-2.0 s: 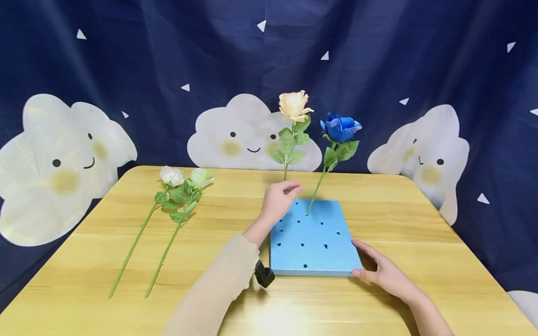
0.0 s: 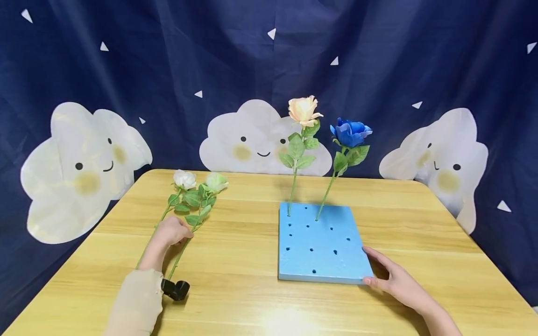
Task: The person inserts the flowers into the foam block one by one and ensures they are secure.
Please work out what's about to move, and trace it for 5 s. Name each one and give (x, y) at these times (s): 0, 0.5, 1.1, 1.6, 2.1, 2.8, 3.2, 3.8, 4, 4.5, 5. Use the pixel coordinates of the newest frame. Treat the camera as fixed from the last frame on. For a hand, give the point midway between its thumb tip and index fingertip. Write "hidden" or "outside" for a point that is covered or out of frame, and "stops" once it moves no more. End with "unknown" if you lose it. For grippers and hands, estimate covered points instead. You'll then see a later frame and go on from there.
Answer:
pale green artificial rose: (196, 224) (198, 220) (202, 200) (215, 178) (238, 164) (266, 158) (276, 157) (286, 149) (289, 149) (289, 150) (292, 153)
left hand: (187, 239) (191, 236) (200, 216) (217, 201) (244, 188) (271, 185) (281, 183) (288, 179) (290, 178) (289, 179) (294, 184)

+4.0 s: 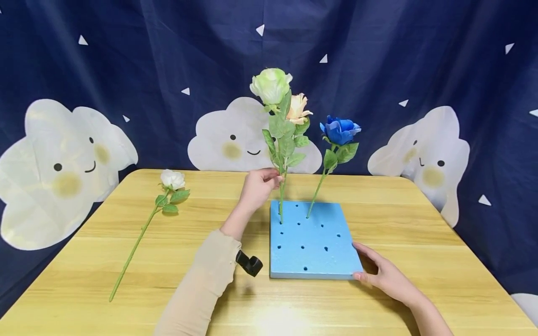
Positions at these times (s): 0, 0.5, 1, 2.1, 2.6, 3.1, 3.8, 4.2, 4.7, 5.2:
pale green artificial rose: (280, 147) (279, 148) (283, 151) (286, 153) (282, 151) (287, 152) (267, 154) (262, 155) (279, 153) (287, 153)
left hand: (281, 177) (280, 178) (285, 183) (286, 187) (284, 186) (286, 188) (279, 200) (278, 200) (281, 201) (284, 201)

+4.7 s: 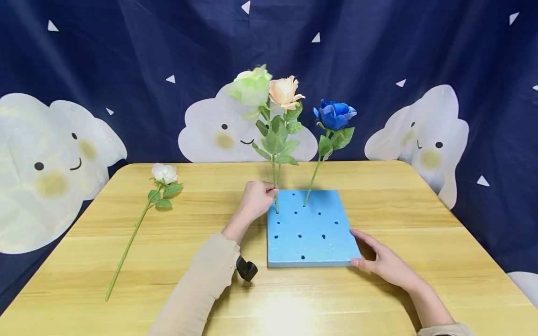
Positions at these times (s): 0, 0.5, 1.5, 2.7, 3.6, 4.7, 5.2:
pale green artificial rose: (272, 143) (280, 142) (280, 141) (293, 141) (304, 143) (289, 143) (281, 140)

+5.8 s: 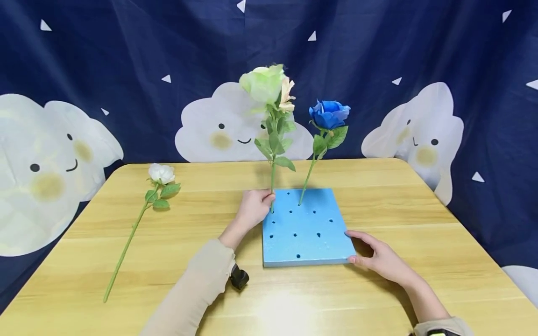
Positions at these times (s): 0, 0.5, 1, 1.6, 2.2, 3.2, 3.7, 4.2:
white artificial rose: (140, 217) (140, 217) (140, 217) (140, 217) (140, 217) (137, 220) (144, 218) (174, 208)
left hand: (274, 197) (273, 192) (273, 191) (274, 189) (243, 185) (127, 224) (136, 234) (157, 221)

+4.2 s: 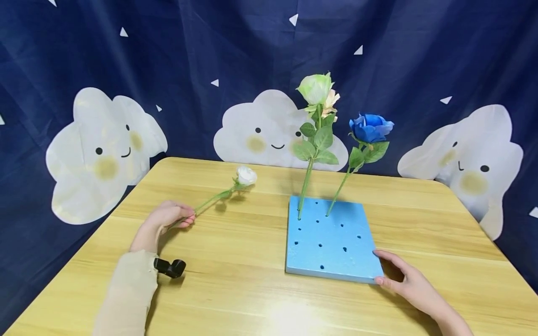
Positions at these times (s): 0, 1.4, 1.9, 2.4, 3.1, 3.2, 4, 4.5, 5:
white artificial rose: (208, 203) (251, 164) (282, 149) (321, 154) (328, 159) (328, 160) (335, 166) (334, 167) (341, 169)
left hand: (191, 212) (251, 189) (286, 181) (322, 186) (327, 192) (326, 193) (329, 202) (330, 204) (332, 211)

